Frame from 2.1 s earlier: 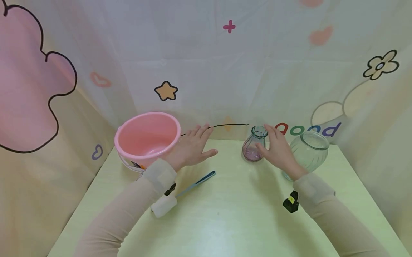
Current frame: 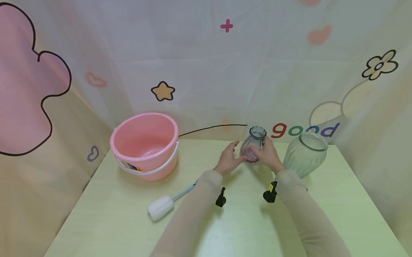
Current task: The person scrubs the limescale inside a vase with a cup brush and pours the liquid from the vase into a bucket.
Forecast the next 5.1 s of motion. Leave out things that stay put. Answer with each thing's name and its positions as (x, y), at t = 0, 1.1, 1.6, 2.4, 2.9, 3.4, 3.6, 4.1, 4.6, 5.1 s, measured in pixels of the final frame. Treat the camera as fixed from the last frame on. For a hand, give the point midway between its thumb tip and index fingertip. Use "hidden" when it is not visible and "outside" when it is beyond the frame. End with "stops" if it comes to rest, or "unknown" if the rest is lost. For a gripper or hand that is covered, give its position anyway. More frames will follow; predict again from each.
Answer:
small purple-tinted glass vase: (253, 146) (250, 151) (250, 153) (244, 156) (236, 166) (228, 179) (225, 184) (222, 189) stops
left hand: (240, 148) (245, 151) (245, 152) (240, 154) (232, 165) (225, 176) (223, 181) (219, 185) (219, 186) (214, 182)
right hand: (253, 140) (252, 145) (251, 147) (247, 151) (240, 161) (233, 172) (231, 176) (227, 181) stops

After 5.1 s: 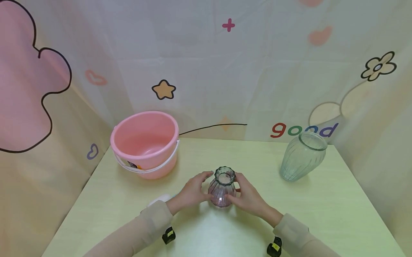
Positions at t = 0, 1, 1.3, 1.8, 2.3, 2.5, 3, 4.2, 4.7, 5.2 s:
white sponge cup brush with blue handle: (180, 193) (181, 193) (181, 192) (181, 189) (185, 181) (190, 175) (199, 158) (224, 145) (225, 151) (228, 157)
left hand: (214, 181) (206, 176) (207, 175) (205, 173) (210, 163) (213, 156) (216, 139) (224, 116) (227, 123) (232, 129)

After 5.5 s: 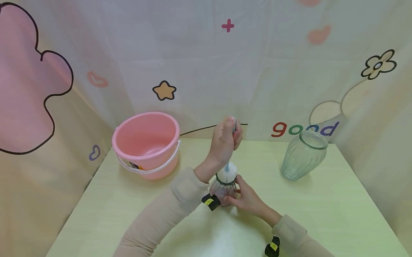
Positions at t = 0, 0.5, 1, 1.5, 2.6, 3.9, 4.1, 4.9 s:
white sponge cup brush with blue handle: (229, 158) (227, 159) (225, 160) (222, 161) (228, 164) (221, 167) (223, 177) (226, 176)
left hand: (233, 129) (229, 131) (225, 131) (220, 132) (231, 138) (220, 143) (223, 153) (228, 152)

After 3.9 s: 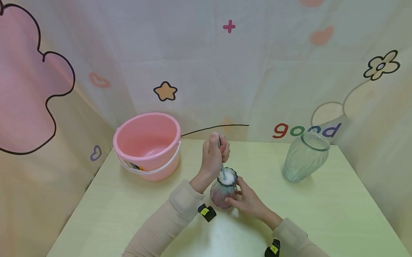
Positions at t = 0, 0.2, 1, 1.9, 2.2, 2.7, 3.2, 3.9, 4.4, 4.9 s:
white sponge cup brush with blue handle: (222, 168) (224, 178) (227, 177) (228, 170) (227, 170) (225, 173) (225, 177) (225, 175) (225, 168) (225, 170)
left hand: (221, 144) (224, 154) (229, 153) (230, 146) (229, 145) (224, 148) (224, 152) (225, 149) (225, 143) (225, 147)

